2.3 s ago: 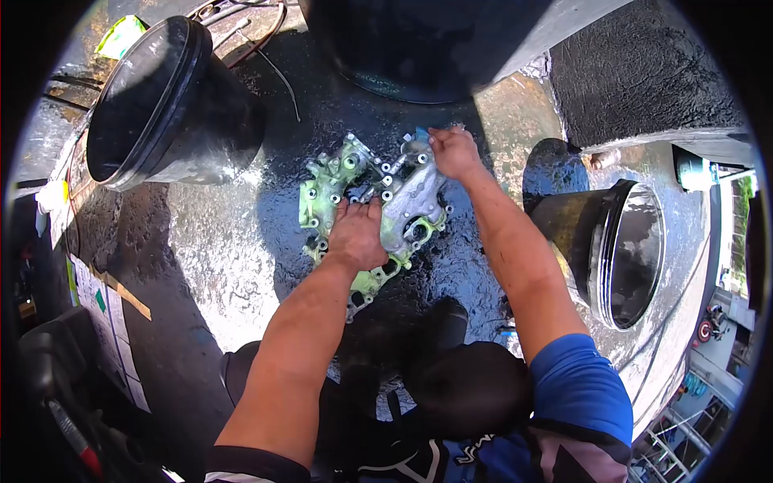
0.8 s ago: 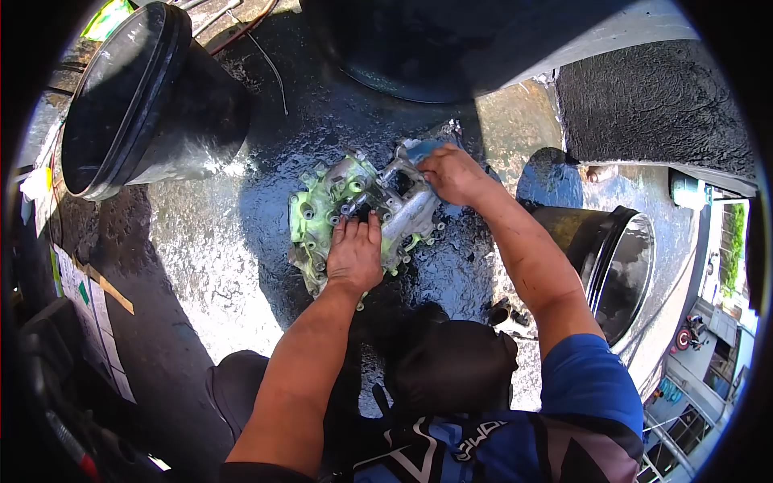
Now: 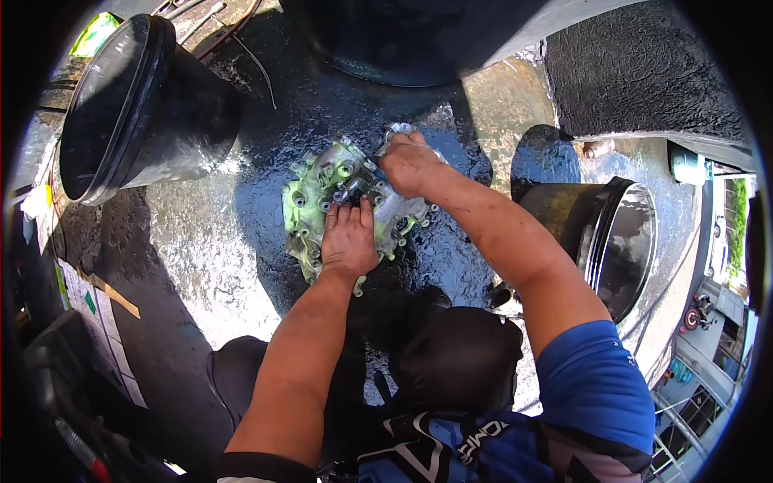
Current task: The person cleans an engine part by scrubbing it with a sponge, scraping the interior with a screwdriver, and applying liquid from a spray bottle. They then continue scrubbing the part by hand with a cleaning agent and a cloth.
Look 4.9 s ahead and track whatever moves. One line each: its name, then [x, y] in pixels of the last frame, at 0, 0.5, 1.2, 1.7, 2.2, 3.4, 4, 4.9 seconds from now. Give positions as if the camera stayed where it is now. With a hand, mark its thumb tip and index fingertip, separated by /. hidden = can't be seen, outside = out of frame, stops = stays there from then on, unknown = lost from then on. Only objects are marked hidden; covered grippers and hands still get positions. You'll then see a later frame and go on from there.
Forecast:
blue scouring sponge: [389, 147] [386, 152] [421, 207] [421, 211] [424, 205] [407, 225] [408, 241] [388, 244]
left hand: [365, 237]/[361, 196] [364, 240]/[359, 198] [370, 246]/[362, 197] [371, 251]/[363, 198] [362, 249]/[352, 186] [356, 241]/[344, 179] stops
right hand: [400, 180]/[398, 178] [394, 178]/[391, 175] [436, 190]/[439, 191] [428, 220]/[428, 213] [434, 207]/[434, 196] [408, 250]/[405, 223] [413, 262]/[407, 236] [383, 281]/[375, 258]

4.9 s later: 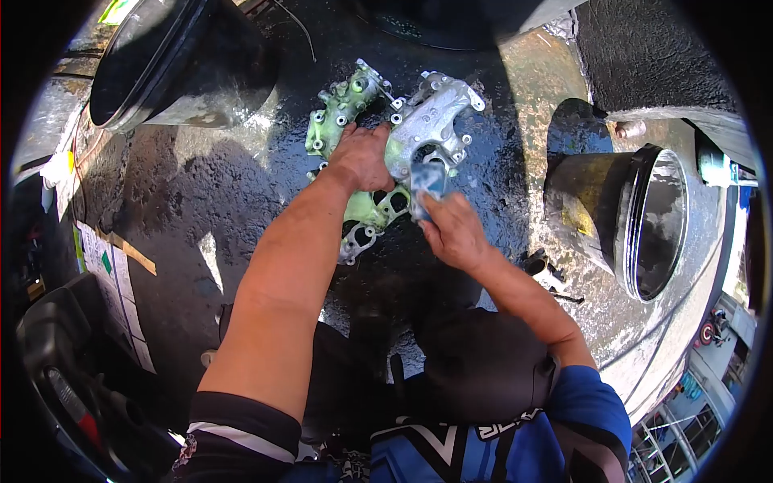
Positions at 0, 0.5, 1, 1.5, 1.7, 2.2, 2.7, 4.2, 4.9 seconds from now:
aluminum engine intake manifold: [389, 151] [385, 151] [386, 145] [393, 155] [387, 155] [384, 174] stops
blue scouring sponge: [428, 182] [428, 101] [403, 137] [386, 177] [389, 165] [369, 187] [298, 214] [328, 234] [339, 231]
left hand: [387, 185]/[382, 123] [387, 184]/[377, 115] [409, 184]/[413, 146] [396, 221]/[395, 186] [409, 204]/[405, 170] [391, 221]/[384, 180] [308, 229]/[294, 213] [336, 247]/[326, 231] [352, 247]/[337, 234]
right hand: [419, 223]/[413, 196] [414, 146]/[414, 131] [427, 151]/[418, 140] [415, 123]/[427, 118] [408, 126]/[431, 119] [416, 191]/[441, 140] [418, 182]/[442, 143] stops

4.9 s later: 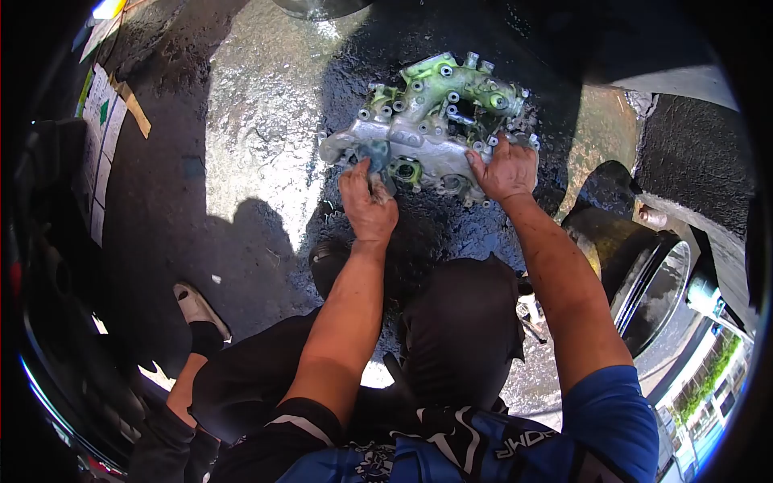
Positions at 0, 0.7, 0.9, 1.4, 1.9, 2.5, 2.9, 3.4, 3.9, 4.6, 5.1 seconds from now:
aluminum engine intake manifold: [435, 130] [440, 132] [442, 130] [444, 131] [445, 132] [445, 131] [441, 126] [441, 127] [444, 126] [447, 127] [450, 130]
blue scouring sponge: [376, 159] [399, 177] [403, 191] [402, 174] [397, 191] [437, 172] [418, 136] [370, 95] [378, 79] [390, 87] [389, 85]
left hand: [380, 182]/[373, 161] [395, 198]/[391, 176] [395, 203]/[393, 179] [410, 202]/[404, 179] [397, 214]/[389, 183] [447, 193]/[448, 159] [429, 180]/[431, 141] [368, 102]/[369, 96] [371, 92]/[373, 77] [380, 92]/[375, 84] [375, 88]/[376, 85]

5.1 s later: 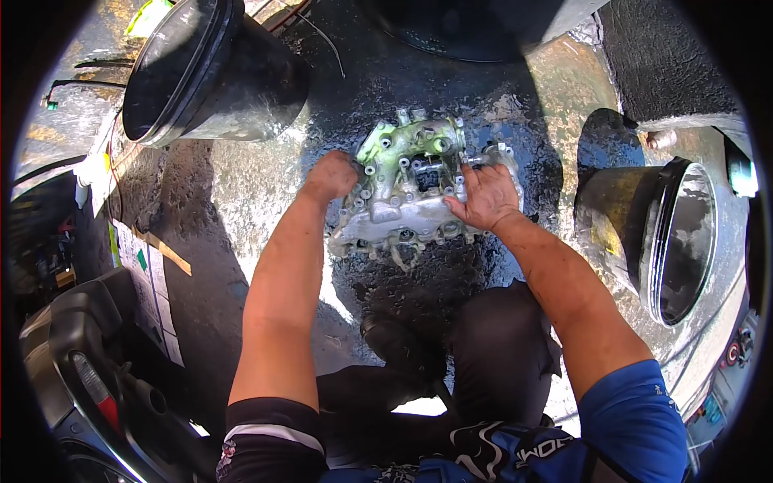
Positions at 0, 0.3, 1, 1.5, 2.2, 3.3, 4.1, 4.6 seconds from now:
blue scouring sponge: [356, 168] [356, 170] [367, 188] [357, 181] [375, 132] [378, 146] [392, 164] [396, 167]
left hand: [345, 178]/[347, 173] [347, 172]/[344, 170] [372, 208]/[351, 180] [353, 179]/[351, 175] [376, 159]/[379, 124] [388, 183]/[384, 142] [380, 156]/[368, 146] [389, 186]/[377, 165]

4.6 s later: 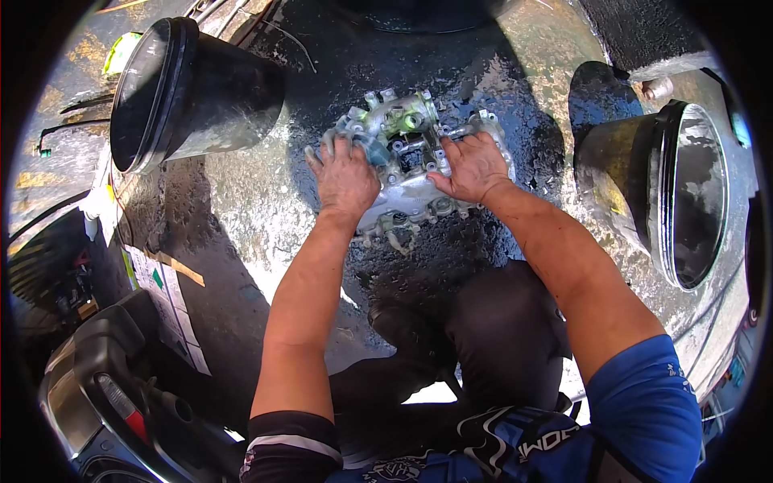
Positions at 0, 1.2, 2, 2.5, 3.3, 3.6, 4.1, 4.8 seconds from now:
blue scouring sponge: [372, 151] [374, 129] [393, 112] [403, 105] [400, 132] [399, 135] [404, 160] [303, 169]
left hand: [368, 171]/[354, 153] [361, 129]/[351, 122] [399, 126]/[400, 106] [405, 129]/[407, 107] [418, 146]/[376, 133] [417, 129]/[394, 136] [426, 169]/[389, 159] [302, 166]/[292, 163]

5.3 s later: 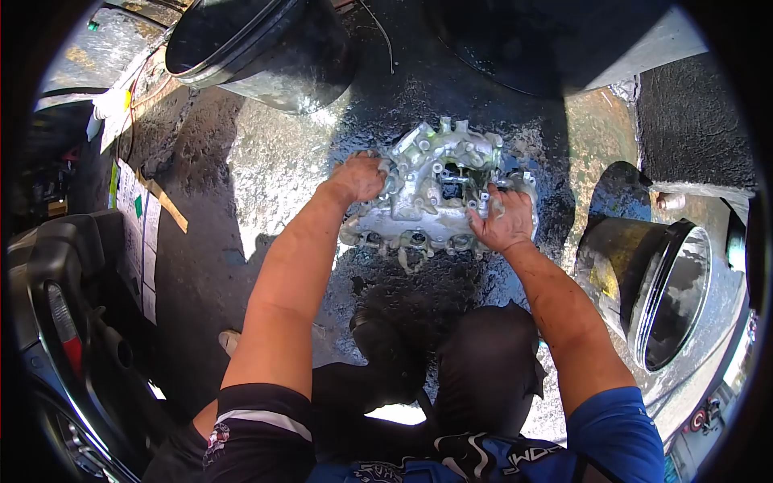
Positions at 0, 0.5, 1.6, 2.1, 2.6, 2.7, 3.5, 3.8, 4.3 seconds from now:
blue scouring sponge: [384, 169] [383, 176] [384, 172] [376, 178] [376, 162] [368, 188] [354, 218] [346, 243] [369, 251]
left hand: [379, 175]/[383, 163] [382, 183]/[382, 177] [376, 169]/[375, 167] [368, 181]/[377, 168] [368, 168]/[370, 160] [366, 186]/[368, 179] [353, 224]/[354, 216] [346, 246]/[343, 237] [367, 250]/[367, 251]

